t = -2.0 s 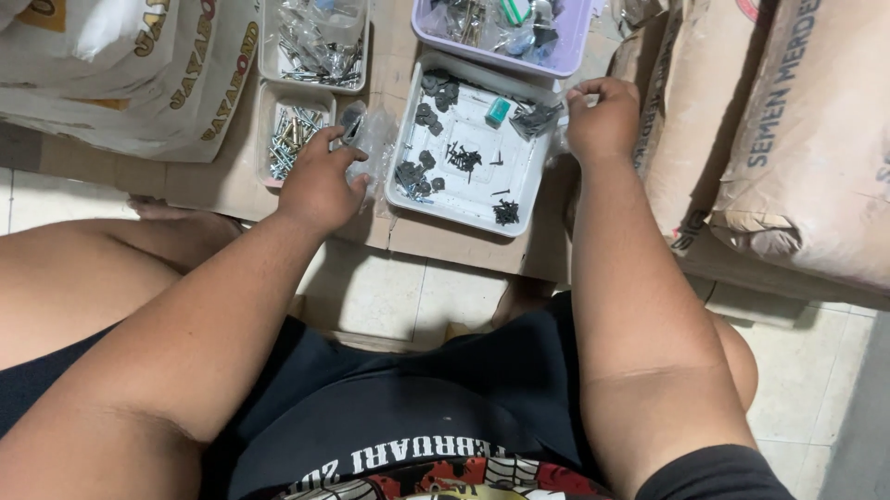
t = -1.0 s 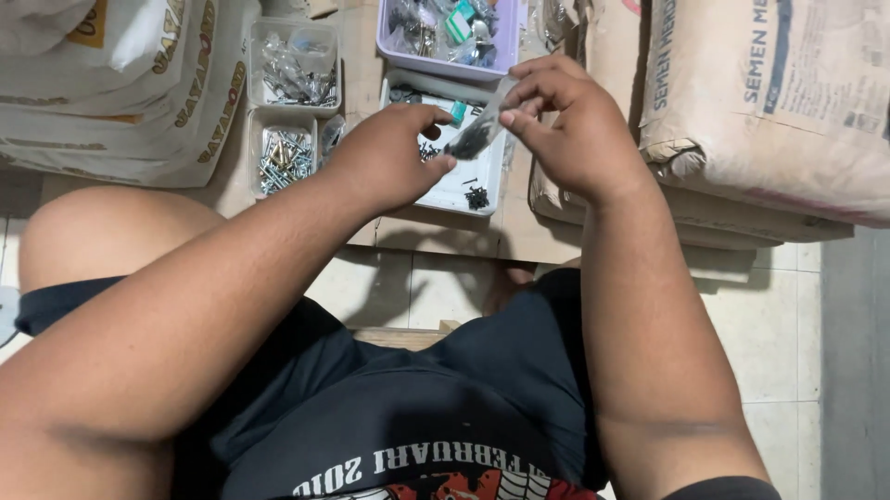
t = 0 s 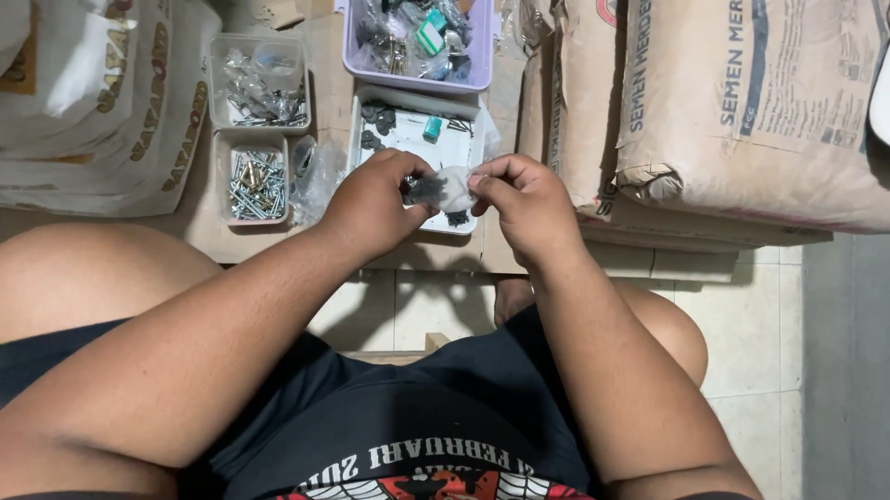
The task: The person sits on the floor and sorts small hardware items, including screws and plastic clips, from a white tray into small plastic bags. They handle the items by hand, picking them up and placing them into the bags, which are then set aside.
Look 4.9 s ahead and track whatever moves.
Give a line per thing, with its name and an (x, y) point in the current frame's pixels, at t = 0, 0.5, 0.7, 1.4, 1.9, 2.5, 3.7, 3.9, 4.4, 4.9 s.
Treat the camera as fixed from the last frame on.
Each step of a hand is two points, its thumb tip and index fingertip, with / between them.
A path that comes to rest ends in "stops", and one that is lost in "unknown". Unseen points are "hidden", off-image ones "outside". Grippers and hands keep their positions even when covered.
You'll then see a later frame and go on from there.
small clear plastic bag of black screws: (439, 189) (446, 178) (448, 184) (439, 182) (437, 190) (441, 206) (450, 210) (448, 206) (440, 192) (438, 195)
left hand: (424, 212)/(423, 178) (445, 189)/(436, 183) (443, 200)/(439, 177) (426, 176)/(412, 156) (433, 182)/(427, 168) (436, 195)/(442, 203) (436, 203)/(428, 201) (434, 201)/(422, 194) (422, 185)/(410, 173) (428, 198)/(412, 180)
right hand: (472, 180)/(469, 176) (470, 180)/(467, 174) (464, 183)/(461, 176) (453, 193)/(452, 182) (462, 179)/(454, 181) (462, 194)/(455, 200) (469, 188)/(466, 200) (464, 184)/(463, 199) (459, 177)/(456, 194) (455, 181)/(447, 192)

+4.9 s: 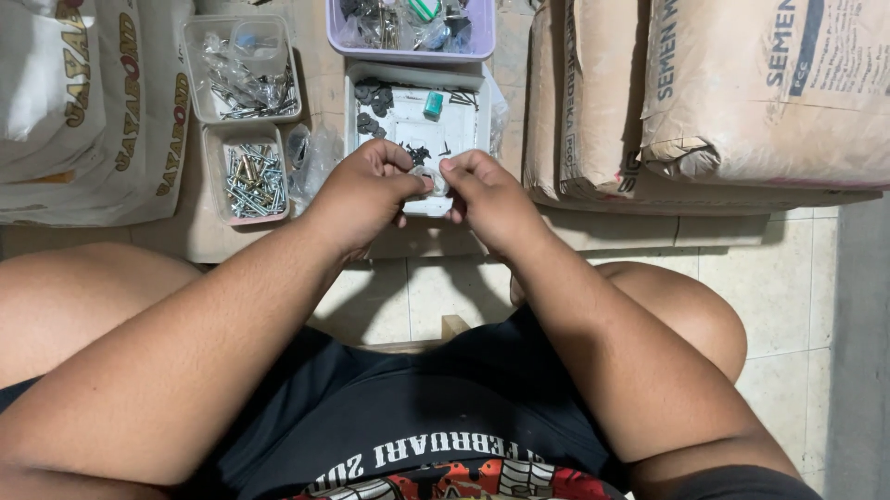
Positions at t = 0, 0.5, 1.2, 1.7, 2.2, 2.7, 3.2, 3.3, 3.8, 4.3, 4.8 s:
left hand: (422, 187)/(405, 167) (423, 184)/(413, 169) (416, 188)/(408, 179) (401, 176)/(400, 174) (409, 175)/(406, 173) (427, 194)/(429, 173) (411, 178)/(413, 173) (408, 175)/(410, 170) (404, 174)/(411, 177) (418, 180)/(407, 168) (400, 177)/(397, 171)
right hand: (452, 165)/(445, 177) (451, 189)/(446, 188) (450, 184)/(444, 182) (438, 193)/(437, 192) (446, 185)/(444, 185) (461, 168)/(452, 167) (452, 170)/(445, 172) (448, 174)/(442, 176) (446, 188)/(439, 193) (443, 166)/(437, 169) (445, 179)/(439, 187)

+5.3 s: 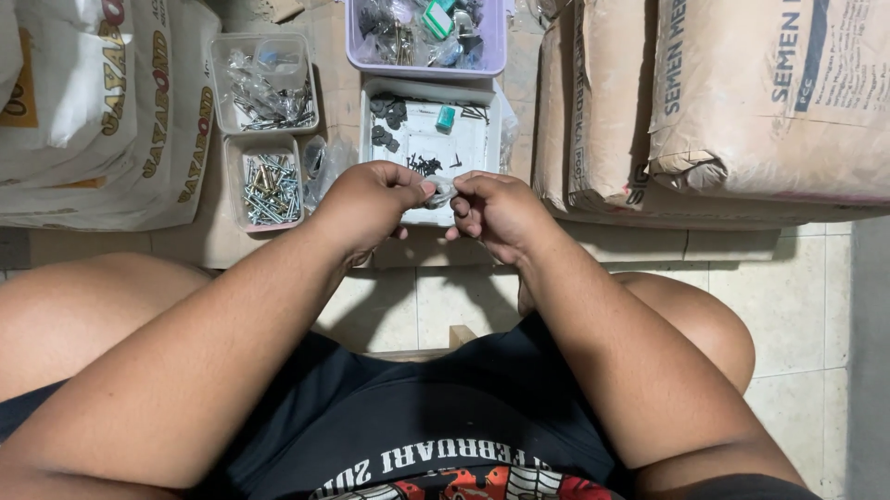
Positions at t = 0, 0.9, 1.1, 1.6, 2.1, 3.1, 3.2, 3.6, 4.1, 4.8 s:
left hand: (423, 189)/(423, 191) (424, 184)/(428, 191) (426, 186)/(430, 190) (428, 206)/(429, 206) (416, 196)/(414, 203) (412, 189)/(400, 181) (408, 191)/(401, 187) (407, 200)/(401, 198) (416, 210)/(413, 204) (436, 221)/(429, 173)
right hand: (462, 179)/(454, 185) (449, 199)/(448, 185) (443, 214)/(445, 196) (459, 207)/(450, 205) (456, 198)/(449, 200) (455, 197)/(445, 198) (454, 197)/(443, 201) (444, 204)/(453, 195) (446, 197)/(447, 194) (457, 185)/(451, 183)

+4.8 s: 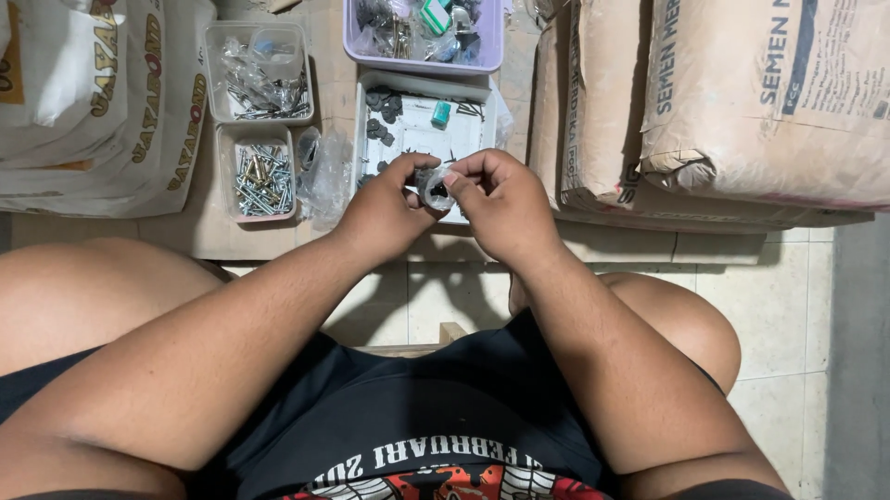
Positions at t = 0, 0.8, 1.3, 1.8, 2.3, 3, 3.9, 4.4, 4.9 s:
small clear plastic bag of black screws: (434, 187) (417, 185) (417, 188) (411, 191) (397, 178) (404, 176) (405, 180) (407, 171) (413, 158)
small black screw: hidden hidden hidden hidden hidden hidden (483, 179) (481, 160) (469, 156)
left hand: (437, 213)/(431, 164) (404, 204)/(415, 164) (406, 210)/(413, 170) (395, 210)/(409, 168) (392, 201)/(392, 167) (385, 190)/(390, 159) (382, 193)/(387, 163) (386, 188)/(383, 153) (391, 175)/(384, 147)
right hand: (459, 176)/(453, 174) (440, 197)/(435, 188) (443, 197)/(439, 186) (433, 203)/(438, 187) (492, 178)/(498, 159) (475, 190)/(491, 163) (491, 174)/(490, 173) (489, 164)/(489, 162) (484, 165)/(505, 102)

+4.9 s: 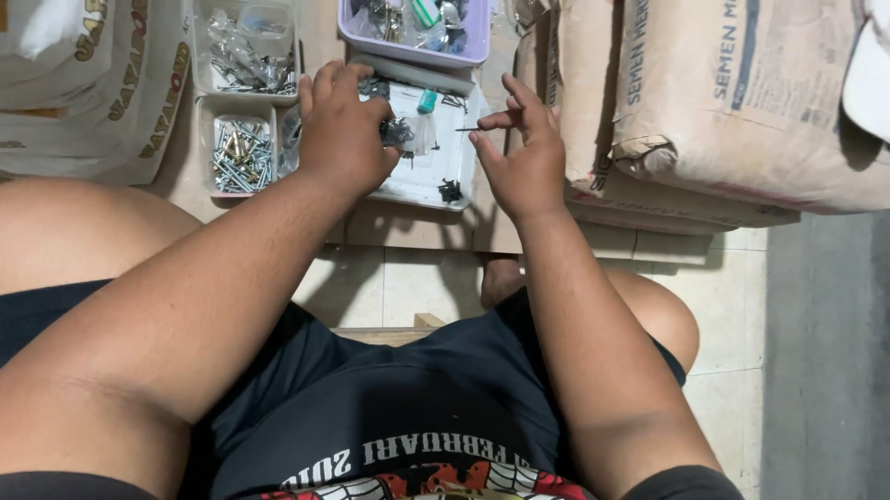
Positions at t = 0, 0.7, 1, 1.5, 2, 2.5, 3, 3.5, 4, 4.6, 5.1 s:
small clear plastic bag of black screws: (409, 135) (426, 140) (423, 137) (428, 143) (443, 142) (437, 144) (437, 147) (424, 151) (415, 151) (378, 131) (376, 134)
small black screw: (467, 129) (450, 142) (444, 146) hidden hidden hidden hidden hidden hidden hidden hidden
left hand: (387, 149)/(381, 122) (404, 157)/(397, 130) (406, 155)/(399, 125) (409, 156)/(402, 133) (431, 177)/(419, 114) (421, 146)/(409, 148) (420, 173)/(425, 133) (418, 175)/(418, 138) (400, 169)/(402, 141) (356, 143)/(361, 117) (354, 145)/(355, 120)
right hand: (480, 140)/(505, 80) (461, 147)/(467, 82) (450, 150)/(461, 85) (457, 154)/(465, 155) (455, 139)/(461, 146) (453, 145)/(460, 153) (453, 142)/(462, 151) (449, 144)/(461, 148) (441, 142)/(449, 142) (472, 194)/(472, 163) (467, 187)/(468, 183)

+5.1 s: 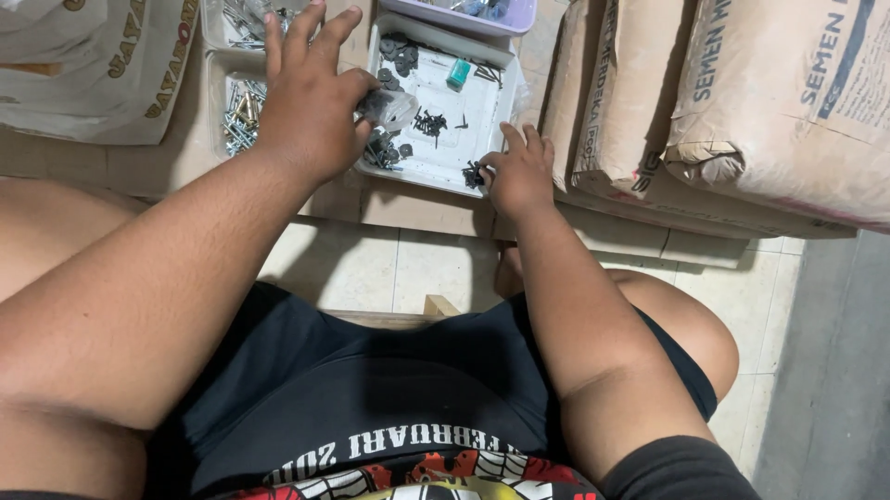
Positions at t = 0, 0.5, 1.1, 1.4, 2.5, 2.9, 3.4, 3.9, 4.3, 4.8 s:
small clear plastic bag of black screws: (388, 108) (389, 113) (405, 111) (418, 119) (434, 139) (422, 134) (379, 109) (376, 109) (375, 111) (392, 114)
small black screw: hidden (478, 166) (486, 143) (492, 136) hidden hidden hidden hidden hidden hidden
left hand: (362, 118)/(365, 90) (364, 123)/(364, 95) (379, 124)/(381, 96) (388, 132)/(395, 102) (414, 153)/(416, 128) (393, 153)/(401, 128) (355, 121)/(356, 91) (346, 120)/(347, 92) (348, 122)/(347, 94) (359, 127)/(367, 98)
right hand: (484, 174)/(486, 168) (484, 170)/(490, 168) (499, 148)/(499, 150) (506, 143)/(498, 135) (453, 148)/(464, 142) (486, 147)/(490, 142) (478, 193)/(484, 166) (483, 182)/(481, 172) (487, 180)/(487, 173) (492, 173)/(492, 172)

